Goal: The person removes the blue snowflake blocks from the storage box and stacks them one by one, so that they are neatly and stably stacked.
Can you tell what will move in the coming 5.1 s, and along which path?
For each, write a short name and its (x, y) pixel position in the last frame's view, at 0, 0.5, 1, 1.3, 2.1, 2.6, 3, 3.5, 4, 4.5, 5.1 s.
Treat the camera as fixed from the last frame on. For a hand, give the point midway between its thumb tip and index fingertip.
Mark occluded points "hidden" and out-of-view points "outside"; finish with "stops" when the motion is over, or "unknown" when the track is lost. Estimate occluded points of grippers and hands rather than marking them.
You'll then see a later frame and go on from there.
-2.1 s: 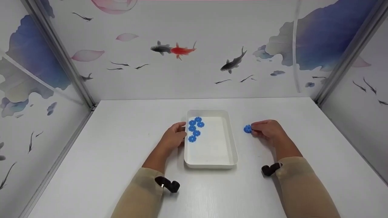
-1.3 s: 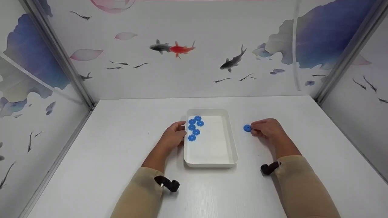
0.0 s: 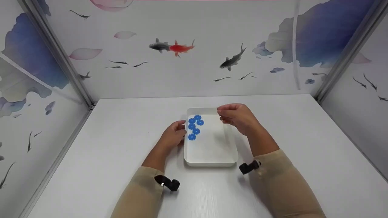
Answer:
blue snowflake block: (200, 122) (200, 122) (200, 122) (200, 122) (200, 122) (199, 122) (200, 123) (201, 123) (200, 122) (205, 101) (234, 107)
right hand: (220, 111) (210, 106) (205, 104) (205, 110) (204, 118) (203, 121) (204, 122) (204, 123) (203, 118) (211, 100) (239, 105)

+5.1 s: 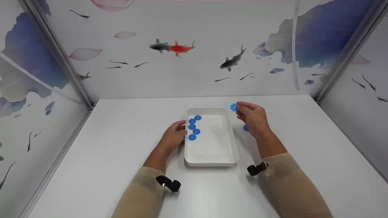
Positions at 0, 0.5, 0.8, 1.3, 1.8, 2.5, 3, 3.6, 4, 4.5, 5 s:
blue snowflake block: (234, 107) (249, 119) (250, 124) stops
right hand: (239, 105) (254, 117) (255, 122) (254, 124) (254, 124) (255, 123) (235, 117) (211, 107) (198, 105) (195, 115) (196, 129)

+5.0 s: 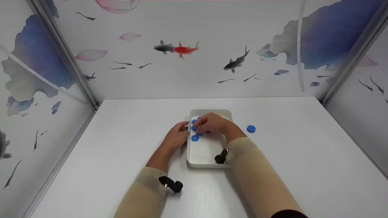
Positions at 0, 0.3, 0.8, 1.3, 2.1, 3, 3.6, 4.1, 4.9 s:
blue snowflake block: (195, 138) (195, 138) (194, 138) (194, 135) (193, 129) (213, 113) (243, 118) (251, 125) (252, 127)
right hand: (198, 130) (199, 134) (199, 137) (200, 134) (198, 127) (218, 111) (247, 116) (256, 122) (258, 125)

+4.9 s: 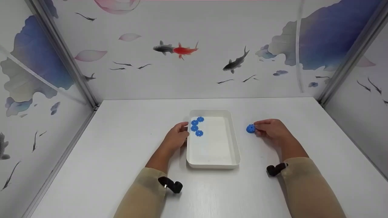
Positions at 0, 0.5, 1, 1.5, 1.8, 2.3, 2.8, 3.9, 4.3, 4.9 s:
right hand: (257, 126) (257, 126) (256, 124) (240, 122) (228, 124) (213, 119) (205, 114) (202, 120) (202, 124) (202, 133)

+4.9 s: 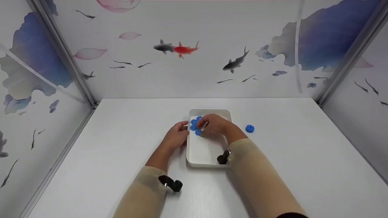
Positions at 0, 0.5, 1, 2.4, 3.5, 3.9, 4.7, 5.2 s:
blue snowflake block: (198, 133) (199, 132) (200, 132) (201, 130) (227, 110) (245, 115) (251, 126) (250, 127)
right hand: (202, 132) (203, 132) (204, 131) (205, 130) (232, 109) (250, 114) (256, 125) (256, 125)

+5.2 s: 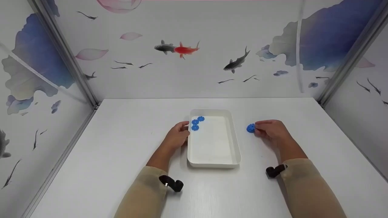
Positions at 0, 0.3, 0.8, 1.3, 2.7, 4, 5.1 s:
right hand: (258, 125) (257, 125) (258, 126) (257, 126) (225, 113) (199, 117) (198, 127)

